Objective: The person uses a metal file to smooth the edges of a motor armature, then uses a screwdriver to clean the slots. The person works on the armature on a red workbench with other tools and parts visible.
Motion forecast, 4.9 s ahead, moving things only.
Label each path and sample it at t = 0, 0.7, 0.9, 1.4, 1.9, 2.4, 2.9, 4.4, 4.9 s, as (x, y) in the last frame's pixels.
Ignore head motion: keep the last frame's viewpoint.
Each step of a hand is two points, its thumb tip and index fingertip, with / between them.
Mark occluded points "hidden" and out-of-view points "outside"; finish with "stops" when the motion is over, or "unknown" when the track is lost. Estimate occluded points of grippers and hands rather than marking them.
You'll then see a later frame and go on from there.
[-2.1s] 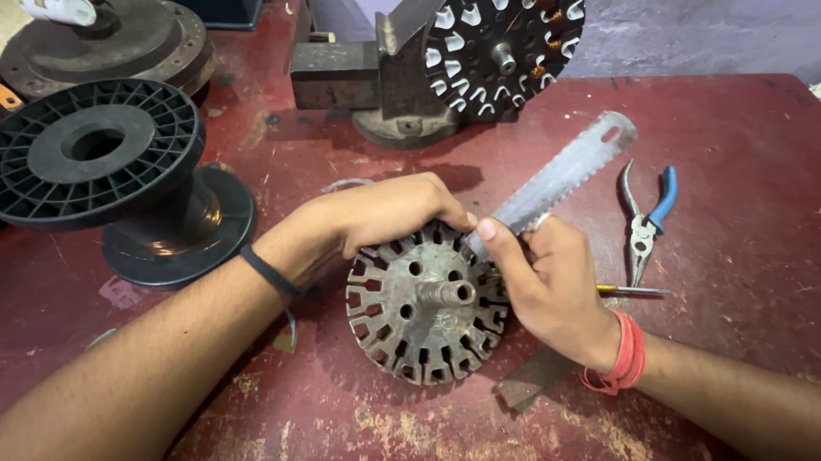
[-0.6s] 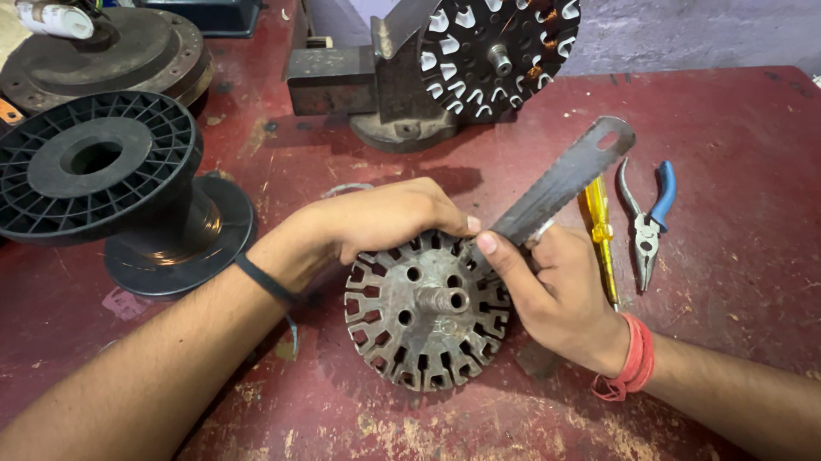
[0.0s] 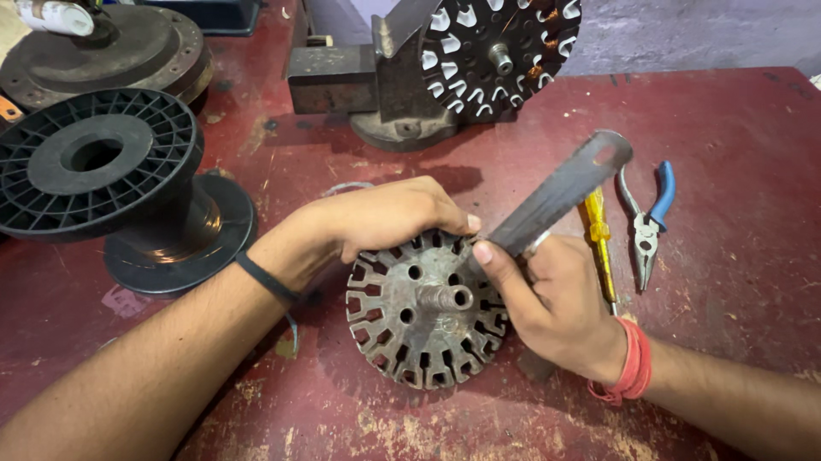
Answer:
hacksaw blade: (549, 202) (554, 198) (555, 189) (555, 189) (558, 190) (566, 186) (553, 196) (556, 182) (549, 182)
left hand: (474, 223)/(472, 251) (473, 222)/(468, 247) (476, 224)/(473, 245) (473, 224)/(460, 253) (474, 220)/(458, 243) (477, 218)/(461, 238) (476, 221)/(456, 250) (474, 218)/(459, 245) (469, 219)/(461, 253)
right hand: (482, 245)/(488, 257) (487, 243)/(491, 260) (490, 242)/(487, 268) (490, 240)/(483, 258) (495, 237)/(482, 254) (504, 231)/(493, 249) (492, 247)/(505, 269) (496, 232)/(484, 253) (490, 233)/(481, 248)

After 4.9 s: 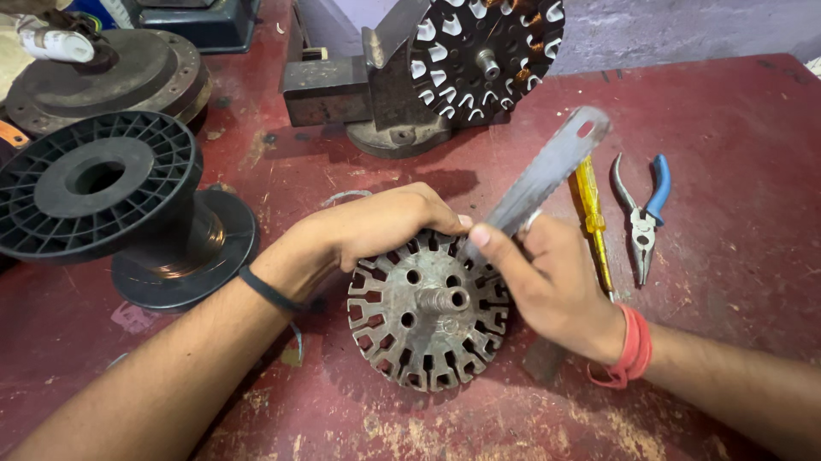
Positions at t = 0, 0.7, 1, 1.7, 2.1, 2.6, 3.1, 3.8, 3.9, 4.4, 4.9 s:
hacksaw blade: (536, 183) (533, 184) (538, 181) (537, 179) (530, 199) (530, 196) (659, 149) (608, 165) (586, 179) (554, 187) (558, 177)
left hand: (460, 223)/(455, 257) (463, 226)/(456, 252) (461, 223)/(454, 253) (465, 223)/(452, 254) (467, 223)/(459, 258) (464, 222)/(455, 253) (467, 220)/(458, 254) (467, 269)/(466, 264) (467, 248)/(464, 261) (473, 221)/(469, 254) (467, 227)/(461, 252)
right hand: (480, 236)/(473, 251) (476, 238)/(473, 262) (478, 234)/(469, 243) (474, 231)/(497, 263) (471, 248)/(476, 261) (474, 246)/(472, 265) (587, 175)/(567, 191) (561, 196)/(546, 216) (542, 217)/(520, 239) (491, 236)/(485, 243) (502, 229)/(495, 243)

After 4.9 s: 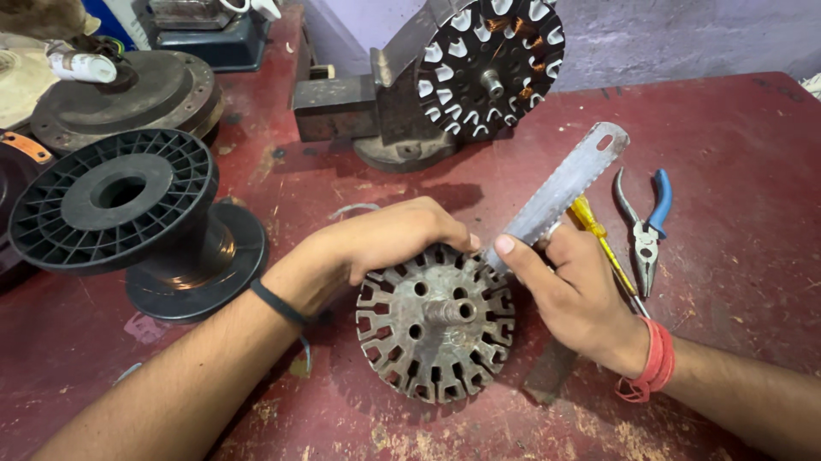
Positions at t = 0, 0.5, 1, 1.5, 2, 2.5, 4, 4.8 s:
hacksaw blade: (558, 195) (551, 207) (543, 207) (549, 202) (548, 204) (546, 204) (544, 207) (539, 218)
left hand: (472, 243)/(466, 266) (470, 245)/(465, 258) (464, 245)/(465, 251) (467, 246)/(467, 251) (469, 243)/(460, 257) (464, 246)/(461, 262) (455, 243)/(460, 249) (454, 251)/(473, 245)
right hand: (505, 245)/(498, 258) (496, 258)/(493, 268) (488, 255)/(489, 274) (493, 247)/(491, 260) (493, 249)/(516, 286) (493, 255)/(486, 277) (489, 256)/(497, 289) (487, 266)/(489, 287)

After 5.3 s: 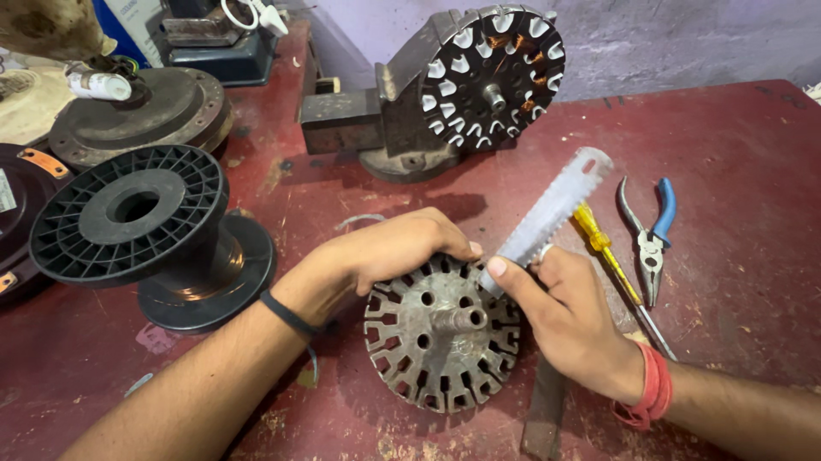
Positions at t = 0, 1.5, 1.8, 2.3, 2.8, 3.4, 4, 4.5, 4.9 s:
hacksaw blade: (546, 218) (554, 212) (538, 230) (533, 233) (534, 228) (533, 219) (536, 208) (615, 181) (631, 190)
left hand: (462, 254)/(471, 256) (461, 249)/(465, 255) (468, 249)/(470, 257) (469, 252)/(471, 257) (472, 248)/(475, 263) (470, 248)/(474, 256) (473, 246)/(471, 272) (476, 246)/(477, 270) (484, 280)/(481, 287)
right hand: (497, 269)/(491, 288) (499, 262)/(495, 285) (488, 272)/(491, 293) (483, 275)/(484, 290) (484, 276)/(486, 297) (487, 273)/(499, 300) (481, 267)/(478, 273) (544, 225)/(532, 241) (556, 221)/(543, 235)

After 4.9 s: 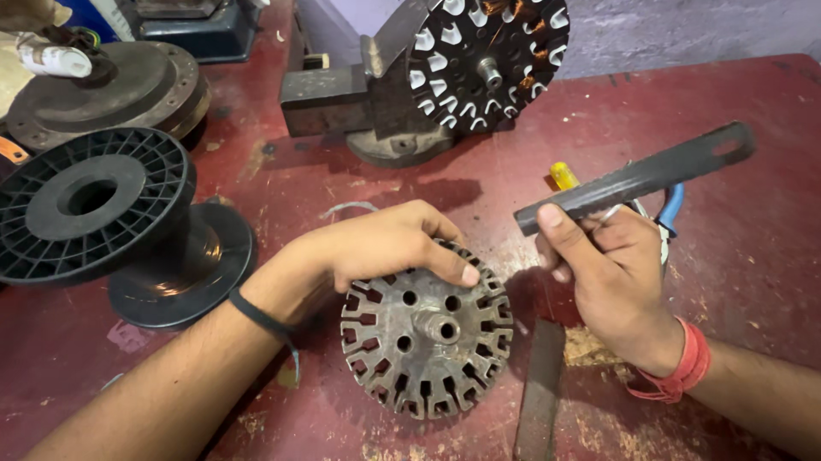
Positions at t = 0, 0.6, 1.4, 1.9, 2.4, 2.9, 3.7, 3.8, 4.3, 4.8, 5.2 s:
hacksaw blade: (635, 178) (527, 272) (575, 243) (580, 288) (548, 326) (536, 321) (545, 324) (544, 324) (535, 298) (539, 312) (541, 313)
bare slotted metal armature: (427, 332) (428, 327) (446, 324) (435, 321) (388, 331) (397, 323) stops
left hand: (473, 276)/(470, 283) (446, 249)/(456, 258) (508, 351)/(468, 207) (463, 359)/(482, 264) (396, 372)/(462, 282) (415, 375)/(470, 269) (417, 370)/(473, 273) (418, 370)/(470, 273) (414, 371)/(474, 279) stops
right hand: (551, 213)/(537, 227) (561, 220)/(519, 185) (534, 253)/(530, 224) (546, 317)/(525, 283) (518, 352)/(491, 319) (511, 342)/(477, 309) (512, 337)/(477, 313) (511, 338)/(478, 311) (510, 318)/(482, 288) (506, 325)/(477, 302) (506, 327)/(474, 301)

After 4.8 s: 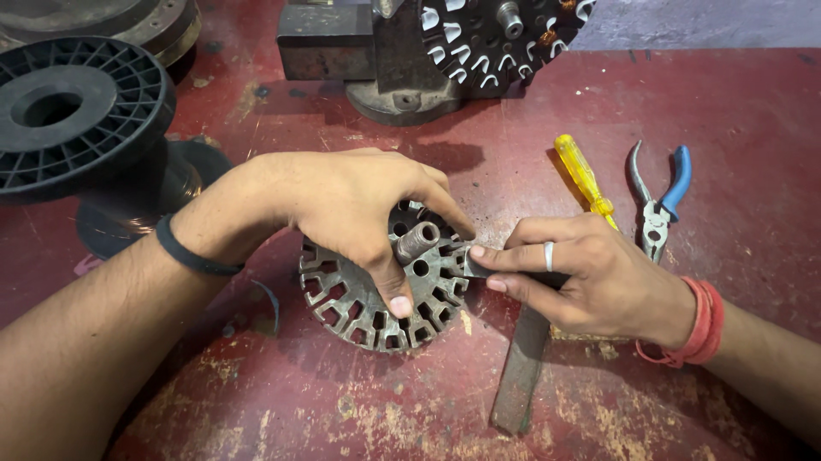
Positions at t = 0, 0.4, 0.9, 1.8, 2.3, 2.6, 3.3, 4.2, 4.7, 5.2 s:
hacksaw blade: (532, 275) (534, 277) (529, 279) (538, 279) (542, 290) (536, 277) (525, 307) stops
right hand: (497, 287)/(469, 260) (496, 289)/(467, 258) (497, 289)/(466, 260) (501, 287)/(474, 266) (500, 298)/(473, 273) (508, 302)/(486, 265) (487, 319)/(466, 282) (495, 320)/(468, 296) (495, 320)/(470, 294) (493, 316)/(468, 285)

